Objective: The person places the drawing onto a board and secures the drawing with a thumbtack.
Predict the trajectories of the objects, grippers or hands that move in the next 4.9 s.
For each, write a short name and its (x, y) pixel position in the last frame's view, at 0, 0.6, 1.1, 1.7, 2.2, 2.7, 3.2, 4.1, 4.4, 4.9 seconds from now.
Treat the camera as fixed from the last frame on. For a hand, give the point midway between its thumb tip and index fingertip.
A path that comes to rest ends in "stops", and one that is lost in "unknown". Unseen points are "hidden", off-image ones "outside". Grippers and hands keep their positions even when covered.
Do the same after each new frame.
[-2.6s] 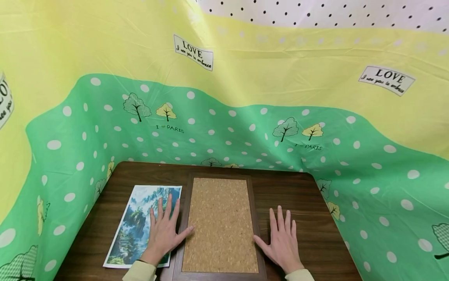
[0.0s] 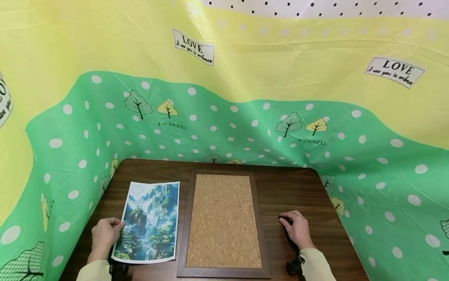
landscape drawing on paper: (149, 220) (145, 216) (145, 217) (146, 216) (161, 215) (177, 215) (195, 216) (217, 217) (221, 220) (224, 219)
left hand: (127, 224) (121, 226) (122, 227) (123, 226) (139, 223) (156, 222) (174, 223) (197, 221) (201, 222) (204, 223)

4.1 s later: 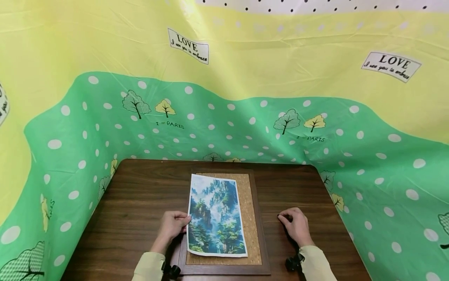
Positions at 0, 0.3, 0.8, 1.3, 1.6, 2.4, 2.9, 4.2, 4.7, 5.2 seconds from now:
landscape drawing on paper: (215, 215) (220, 218) (223, 217) stops
small black thumbtack: (278, 215) (278, 214) (276, 213) (273, 211) (269, 207) (245, 193) (234, 189) (226, 180) stops
left hand: (197, 219) (200, 221) (203, 221) (205, 220) stops
right hand: (287, 218) (287, 217) (285, 216) (282, 213) (278, 209) (252, 196) (242, 191) (234, 182) stops

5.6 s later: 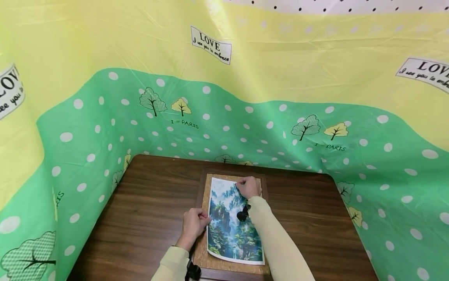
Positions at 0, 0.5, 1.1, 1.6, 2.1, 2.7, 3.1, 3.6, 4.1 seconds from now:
left hand: (215, 220) (215, 220) (215, 220) (215, 220) (216, 220) (215, 220) (216, 220) (210, 214) (206, 201)
right hand: (244, 185) (245, 186) (245, 186) (244, 184) (245, 184) (248, 182) (255, 187) (265, 195) (276, 204)

